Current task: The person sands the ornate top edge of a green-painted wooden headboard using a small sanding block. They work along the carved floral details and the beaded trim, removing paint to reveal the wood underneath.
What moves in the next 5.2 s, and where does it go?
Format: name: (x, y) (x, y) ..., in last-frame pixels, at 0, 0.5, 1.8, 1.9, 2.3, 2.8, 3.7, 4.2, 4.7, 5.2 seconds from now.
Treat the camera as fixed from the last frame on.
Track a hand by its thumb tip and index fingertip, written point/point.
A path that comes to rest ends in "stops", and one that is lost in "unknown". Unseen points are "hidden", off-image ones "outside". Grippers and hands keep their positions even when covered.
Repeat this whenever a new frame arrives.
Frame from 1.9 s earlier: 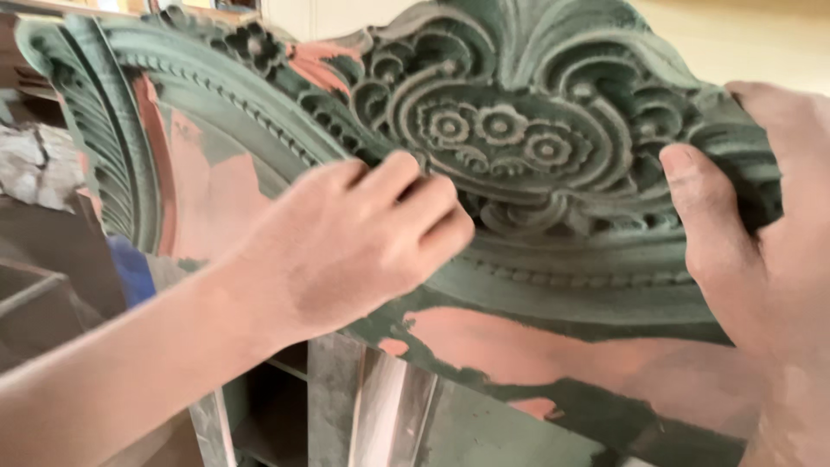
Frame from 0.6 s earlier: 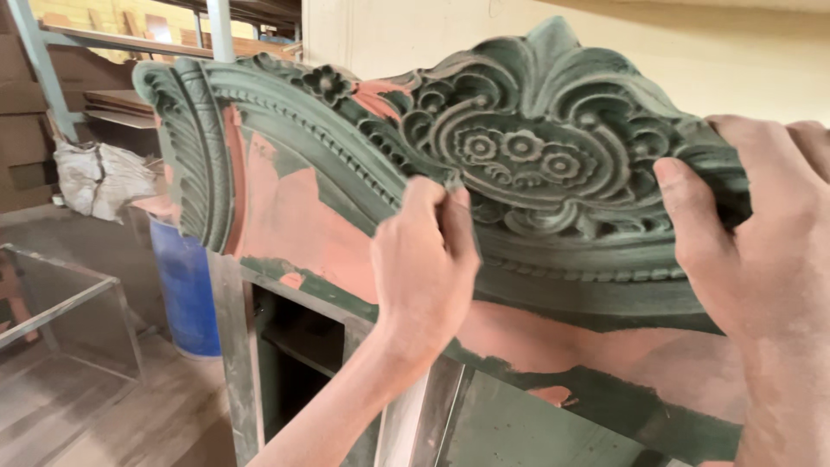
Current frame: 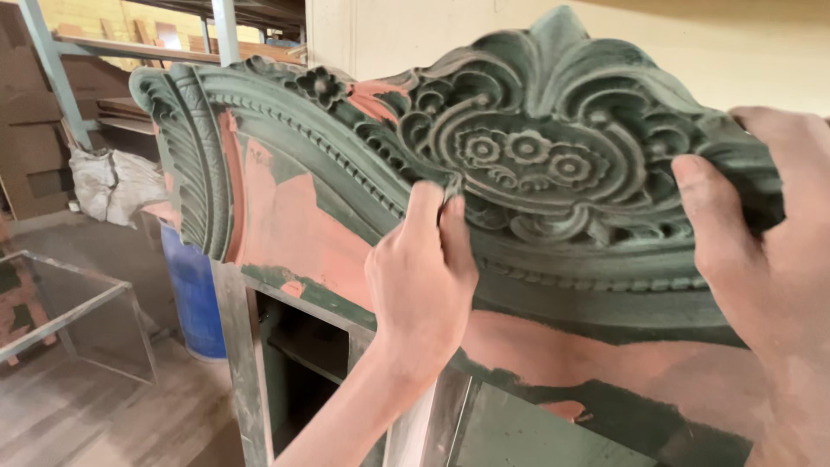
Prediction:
small folded gray sandpaper: (453, 188) (452, 182) (540, 357) (546, 369) (572, 377) (551, 316) (437, 267) (468, 216) (464, 241) (469, 210)
left hand: (458, 204)/(441, 220) (472, 201)/(456, 223) (520, 343)/(527, 320) (520, 346)/(535, 330) (540, 335)/(564, 334) (532, 305)/(553, 303) (434, 41)/(423, 73) (430, 61)/(418, 83) (426, 73)/(412, 87) (436, 80)/(418, 87)
right hand: (691, 165)/(736, 130) (688, 162)/(719, 128) (570, 359)/(572, 323) (587, 357)/(584, 330) (565, 405)/(582, 358) (576, 364)/(578, 309) (457, 292)/(452, 266) (481, 253)/(466, 216) (471, 270)/(462, 236) (478, 243)/(467, 220)

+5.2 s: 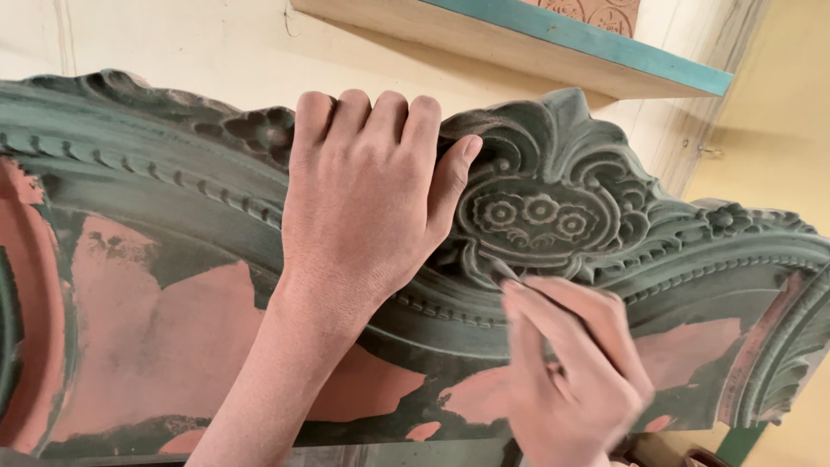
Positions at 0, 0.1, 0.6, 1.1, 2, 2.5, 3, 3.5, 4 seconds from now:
small folded gray sandpaper: (503, 271) (490, 265) (485, 259) (491, 264) (497, 263) (471, 250) (474, 259) (481, 262) (488, 266)
right hand: (511, 301)/(522, 285) (495, 286)/(496, 273) (489, 281)/(488, 266) (503, 282)/(500, 272) (508, 278)/(504, 264) (480, 253)/(486, 243) (480, 274)/(484, 262) (482, 272)/(481, 259) (498, 275)/(502, 259)

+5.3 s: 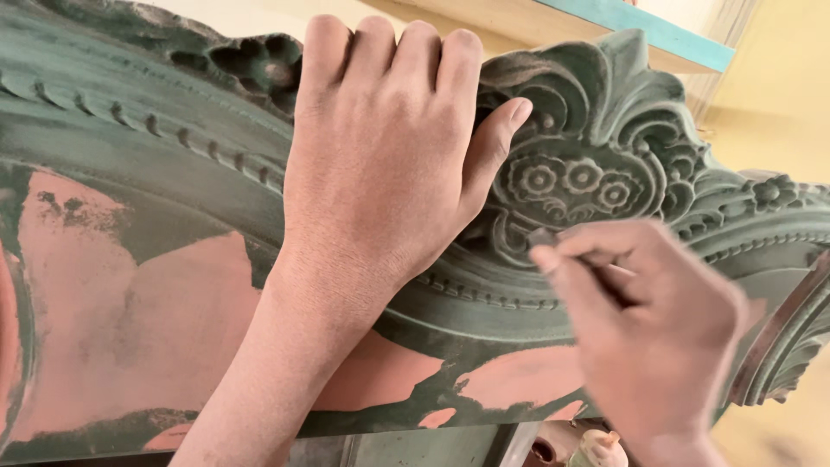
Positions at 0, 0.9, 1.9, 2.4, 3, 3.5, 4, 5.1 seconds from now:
small folded gray sandpaper: (543, 240) (590, 254) hidden hidden (560, 255) (675, 236) (581, 252) (582, 249)
left hand: (519, 99)/(441, 71) (527, 92)/(444, 54) (499, 70)/(435, 34) (491, 72)/(447, 59) (496, 77)/(441, 74) (466, 93)/(433, 61) (499, 85)/(441, 75) (492, 89)/(435, 75)
right hand: (552, 250)/(567, 242) (547, 273)/(562, 278) (570, 264)/(580, 218) (547, 252)/(534, 249) (586, 256)/(589, 257) (685, 264)/(681, 249) (605, 274)/(600, 260) (596, 258)/(603, 252)

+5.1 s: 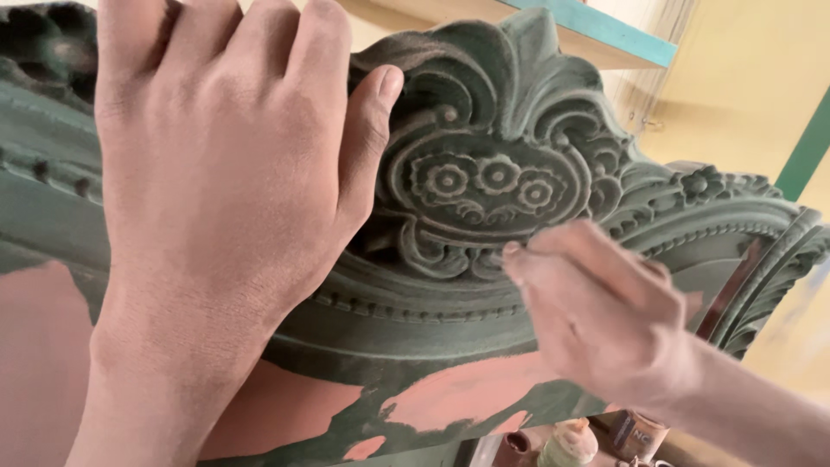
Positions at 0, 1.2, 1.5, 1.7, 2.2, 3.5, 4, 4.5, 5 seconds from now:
small folded gray sandpaper: (501, 258) (539, 271) (419, 288) (377, 274) (430, 293) (411, 288) (424, 280) (409, 302) (548, 360)
left hand: (367, 83)/(304, 68) (372, 79)/(305, 58) (370, 77)/(304, 66) (377, 78)/(306, 61) (385, 78)/(308, 55) (377, 86)/(305, 65) (370, 81)/(298, 48) (343, 49)/(314, 31) (341, 86)/(314, 87)
right hand: (517, 266)/(520, 261) (547, 285)/(546, 281) (450, 302)/(448, 285) (413, 282)/(407, 279) (449, 280)/(454, 275) (442, 347)/(419, 279) (407, 267)/(415, 266) (388, 253)/(407, 278) (537, 322)/(516, 314)

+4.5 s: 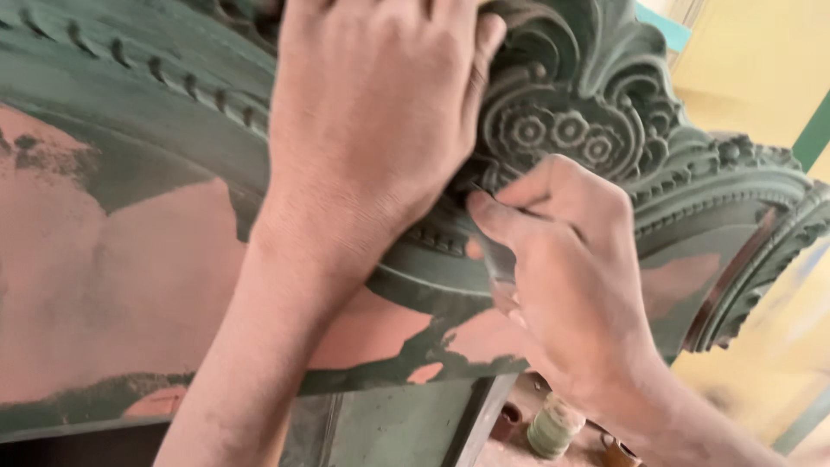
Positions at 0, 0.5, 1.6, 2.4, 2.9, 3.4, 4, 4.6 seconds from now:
small folded gray sandpaper: (495, 249) (612, 301) (553, 209) (542, 194) hidden hidden hidden hidden
left hand: (484, 23)/(451, 5) (519, 54)/(485, 54) (551, 220)/(554, 230) (517, 248)/(543, 207) (331, 290)/(313, 236) (480, 232)/(514, 195) (521, 255)/(543, 234) (501, 204)/(470, 170)
right hand: (479, 206)/(494, 228) (607, 268)/(583, 263) (783, 67)/(756, 73) (690, 86)/(669, 119) (667, 107)/(655, 128) (664, 111)/(654, 135) (651, 102)/(640, 111) (653, 104)/(647, 106)

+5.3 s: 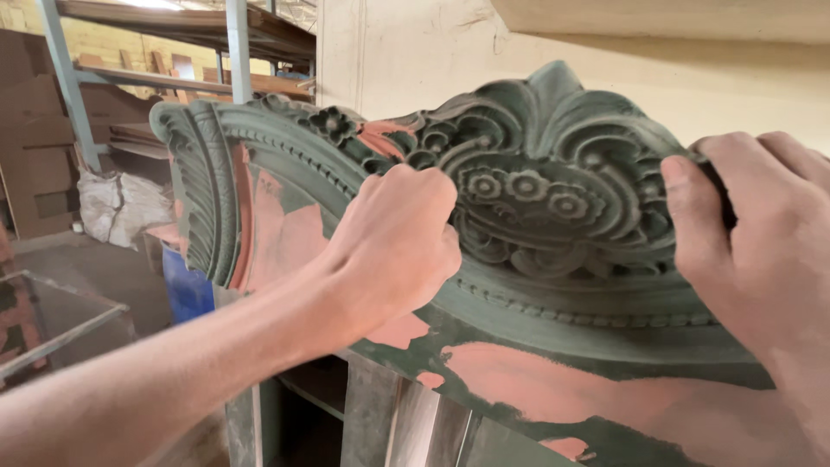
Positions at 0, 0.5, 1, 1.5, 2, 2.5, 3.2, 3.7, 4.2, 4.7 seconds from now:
small folded gray sandpaper: hidden hidden hidden (427, 216) (398, 195) (426, 231) hidden hidden hidden hidden
left hand: (438, 232)/(414, 240) (450, 240)/(422, 252) (412, 107)/(398, 131) (422, 201)/(401, 232) (376, 223)/(375, 192) (408, 246)/(414, 224) (400, 237)/(405, 220) (399, 252)/(408, 224) (392, 234)/(397, 212) (409, 254)/(413, 227)
right hand: (680, 158)/(700, 166) (678, 190)/(700, 177) (676, 182)/(695, 177) (680, 176)/(680, 184) (677, 172)/(712, 164) (668, 191)/(703, 171) (675, 185)/(702, 177) (552, 128)/(611, 118) (563, 133)/(625, 112) (560, 128)/(621, 114)

